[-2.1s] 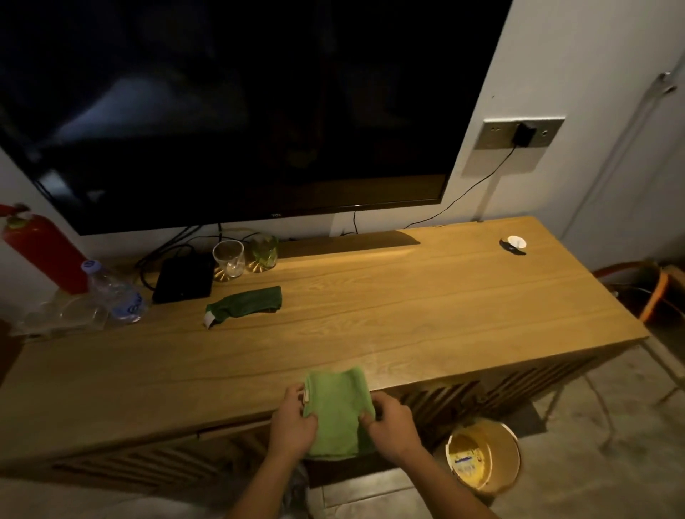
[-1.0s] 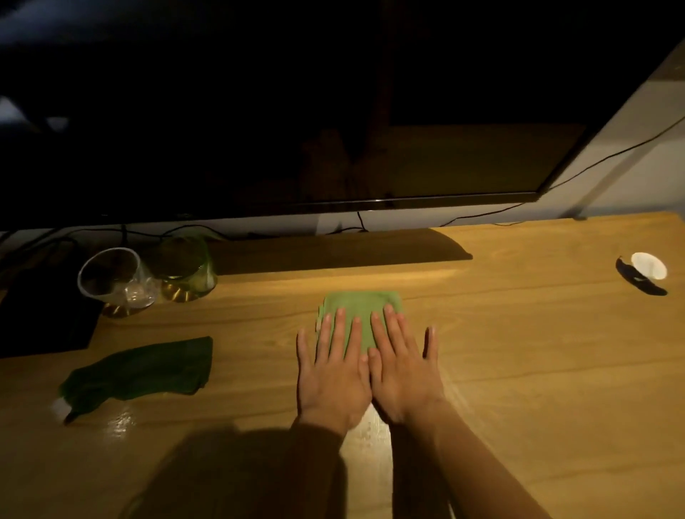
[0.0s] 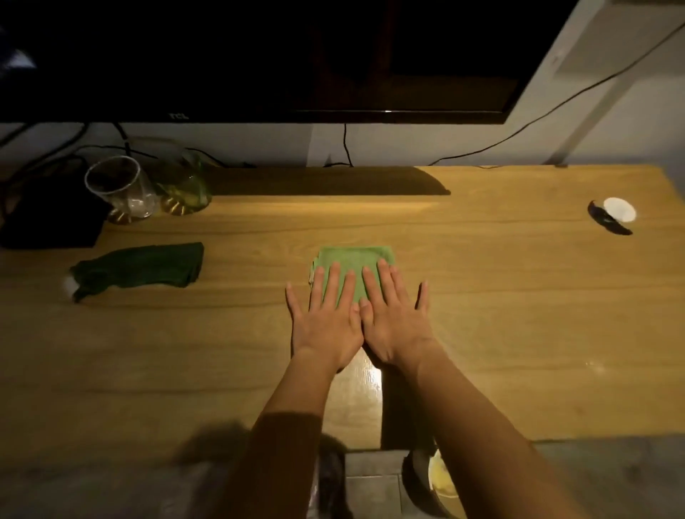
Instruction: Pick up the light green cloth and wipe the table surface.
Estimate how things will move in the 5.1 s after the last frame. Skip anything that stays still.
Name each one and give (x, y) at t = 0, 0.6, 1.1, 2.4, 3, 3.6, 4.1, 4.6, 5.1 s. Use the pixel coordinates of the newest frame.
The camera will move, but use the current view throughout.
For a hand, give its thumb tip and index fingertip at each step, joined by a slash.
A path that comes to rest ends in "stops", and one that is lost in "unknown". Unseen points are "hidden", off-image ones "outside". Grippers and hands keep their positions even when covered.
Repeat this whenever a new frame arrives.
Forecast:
light green cloth: (353, 284) (389, 381) (387, 210) (444, 399) (444, 400) (425, 198) (433, 189) (495, 358) (516, 384)
left hand: (356, 300)/(349, 268) (393, 403)/(381, 358) (392, 223)/(381, 201) (449, 423)/(433, 378) (452, 428)/(428, 386) (431, 207)/(421, 190) (437, 202)/(426, 187) (500, 382)/(485, 341) (525, 409)/(504, 364)
right hand: (365, 297)/(369, 266) (398, 399)/(406, 356) (397, 220)/(398, 198) (460, 422)/(463, 375) (460, 435)/(456, 389) (434, 208)/(433, 189) (442, 200)/(438, 189) (511, 379)/(506, 337) (530, 404)/(528, 360)

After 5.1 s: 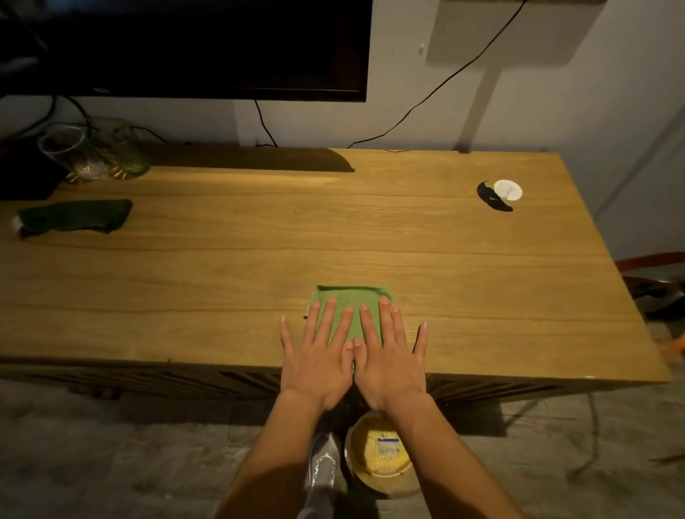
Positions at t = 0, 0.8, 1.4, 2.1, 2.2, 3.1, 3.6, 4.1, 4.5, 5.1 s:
light green cloth: (351, 321) (369, 154) (381, 215) (414, 324) (411, 301) (412, 164) (453, 295) (477, 298) (468, 201) (461, 157)
left hand: (351, 340)/(346, 304) (369, 162)/(366, 144) (381, 228)/(376, 206) (412, 339)/(403, 306) (410, 315)/(402, 286) (412, 173)/(408, 157) (454, 310)/(444, 278) (481, 315)/(469, 282) (469, 211)/(460, 189) (462, 163)/(456, 147)
right hand: (360, 337)/(369, 303) (375, 160)/(380, 144) (389, 226)/(392, 204) (421, 338)/(430, 303) (417, 314)/(427, 282) (418, 174)/(423, 157) (464, 310)/(465, 278) (486, 315)/(491, 283) (477, 210)/(478, 189) (470, 164)/(470, 148)

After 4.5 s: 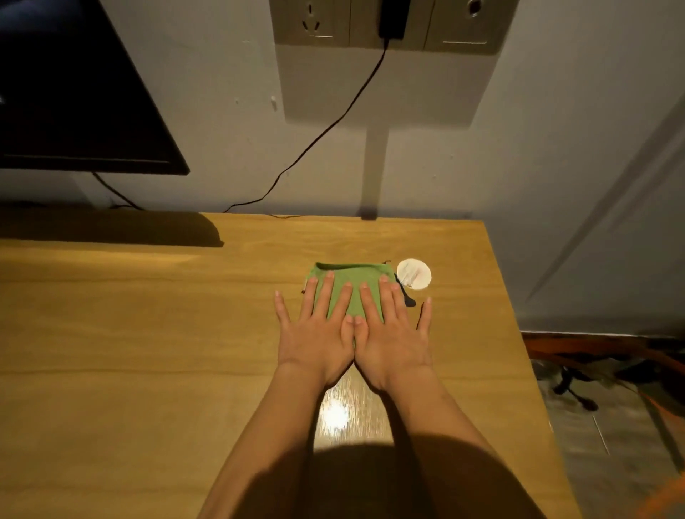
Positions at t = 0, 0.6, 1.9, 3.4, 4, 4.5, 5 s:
light green cloth: (352, 297) (359, 229) (413, 505) (434, 361) outside (510, 392) (466, 233)
left hand: (350, 314)/(347, 279) (358, 238)/(356, 214) outside/(405, 469) (436, 383)/(424, 338) outside (512, 414)/(501, 366) (474, 242)/(465, 218)
right hand: (360, 313)/(368, 280) (367, 239)/(372, 217) outside/(435, 466) (449, 381)/(450, 337) outside (528, 415)/(532, 369) (482, 245)/(484, 222)

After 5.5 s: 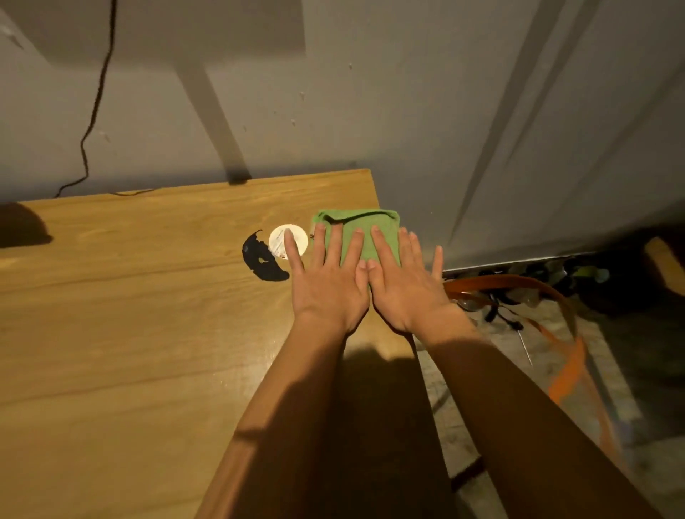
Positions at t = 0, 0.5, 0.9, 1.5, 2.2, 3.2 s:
light green cloth: (359, 244) (401, 465) outside outside hidden hidden
left hand: (364, 260)/(356, 226) (400, 505)/(399, 435) outside/(379, 495) outside unknown
right hand: (375, 260)/(378, 228) (417, 493)/(428, 435) outside/(407, 508) outside unknown

